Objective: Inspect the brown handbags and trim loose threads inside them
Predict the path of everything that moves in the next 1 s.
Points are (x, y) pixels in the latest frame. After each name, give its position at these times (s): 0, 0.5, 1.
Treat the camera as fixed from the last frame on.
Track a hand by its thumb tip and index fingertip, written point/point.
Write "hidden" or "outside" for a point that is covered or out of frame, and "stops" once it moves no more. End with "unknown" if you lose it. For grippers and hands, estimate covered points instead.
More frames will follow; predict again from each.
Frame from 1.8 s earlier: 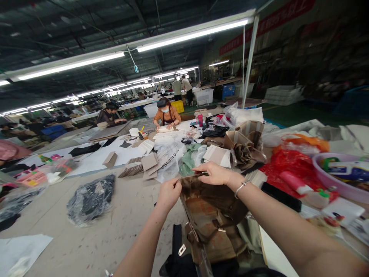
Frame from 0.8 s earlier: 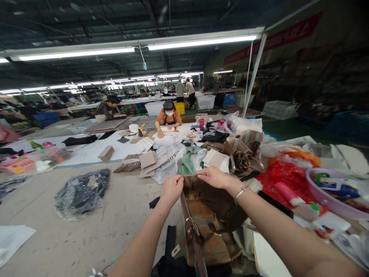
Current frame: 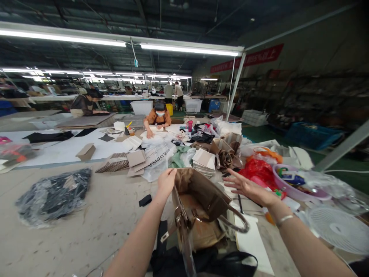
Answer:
left hand: (175, 169)/(178, 172) (165, 221)/(169, 223) (227, 252)/(210, 231)
right hand: (242, 183)/(228, 171) (233, 211)/(227, 213) (213, 242)/(205, 237)

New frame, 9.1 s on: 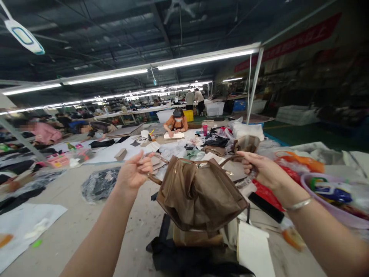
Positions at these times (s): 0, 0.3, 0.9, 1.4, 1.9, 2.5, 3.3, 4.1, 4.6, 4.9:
brown handbag: (200, 195) (198, 199) (186, 196) (188, 205) (187, 206) (191, 205) (193, 208) (192, 205) (194, 204) (195, 204)
left hand: (142, 154)/(150, 152) (143, 161)/(146, 159) (142, 197)/(145, 197) (172, 218)/(162, 201) (173, 206)/(171, 196) (170, 203)/(170, 198) (169, 199)/(169, 198) (169, 194)/(168, 196) (171, 185)/(169, 192) (172, 186)/(169, 194)
right hand: (247, 157)/(241, 153) (231, 158)/(229, 155) (225, 233)/(220, 197) (209, 259)/(203, 226) (202, 204)/(192, 191) (182, 189)/(185, 189) (178, 183)/(182, 181) (176, 182)/(178, 179) (180, 185)/(174, 169) (183, 175)/(181, 171)

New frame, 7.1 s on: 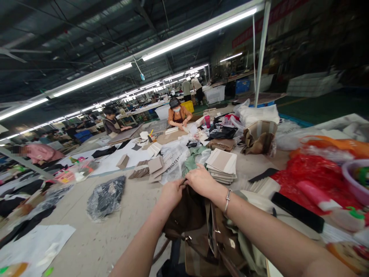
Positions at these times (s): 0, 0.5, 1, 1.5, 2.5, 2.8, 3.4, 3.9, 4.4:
brown handbag: (202, 226) (199, 221) (198, 220) (195, 217) (202, 243) (203, 247) stops
left hand: (184, 186)/(187, 184) (184, 186)/(185, 186) (187, 183)/(185, 186) (186, 180)/(184, 182) (164, 211)/(165, 218) (167, 232)/(164, 250) (204, 211)/(203, 202) (198, 208)/(192, 207) (196, 199)/(193, 201)
right hand: (188, 181)/(190, 182) (189, 180)/(193, 180) (188, 178)/(191, 179) (210, 222)/(211, 190) (220, 205)/(216, 202) (217, 200)/(215, 199) (219, 204)/(216, 202) (219, 204)/(215, 201) (217, 209)/(213, 197)

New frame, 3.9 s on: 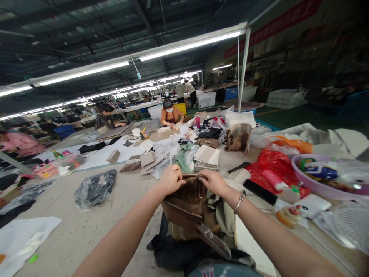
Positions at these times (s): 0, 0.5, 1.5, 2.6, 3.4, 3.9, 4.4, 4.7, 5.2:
brown handbag: (188, 209) (188, 208) (186, 200) (185, 202) stops
left hand: (184, 182)/(180, 181) (183, 177)/(180, 178) (184, 178)/(181, 179) (183, 174)/(181, 176) (173, 182)/(171, 174) (175, 175)/(174, 176) (175, 172)/(171, 175) stops
right hand: (200, 179)/(198, 178) (198, 181)/(196, 174) (200, 179)/(196, 180) (194, 175)/(195, 167) (189, 173)/(191, 176) (189, 172)/(191, 177) (189, 173)/(190, 177) (189, 173)/(188, 175) (186, 173)/(185, 170)

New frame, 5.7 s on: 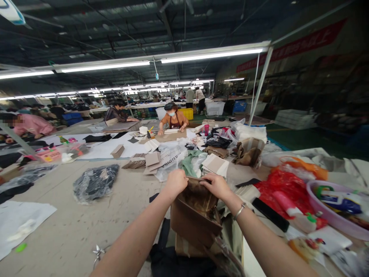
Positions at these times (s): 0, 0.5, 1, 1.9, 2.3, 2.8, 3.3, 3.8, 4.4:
brown handbag: (195, 215) (194, 212) (193, 211) (204, 213) (201, 214) (197, 213) (196, 211) (199, 211) (196, 208)
left hand: (186, 178)/(184, 179) (186, 176)/(184, 176) (188, 176)/(184, 177) (187, 176)/(184, 179) (186, 177)/(183, 180) (187, 181)/(185, 176) (170, 184)/(176, 168) (183, 178)/(183, 178) (182, 175)/(181, 176)
right hand: (201, 182)/(201, 182) (200, 181)/(202, 176) (197, 180)/(205, 182) (200, 183)/(206, 182) (195, 180)/(200, 181) (190, 179)/(194, 181) (191, 180)/(196, 183) (192, 181)/(198, 184) (192, 184)/(195, 181)

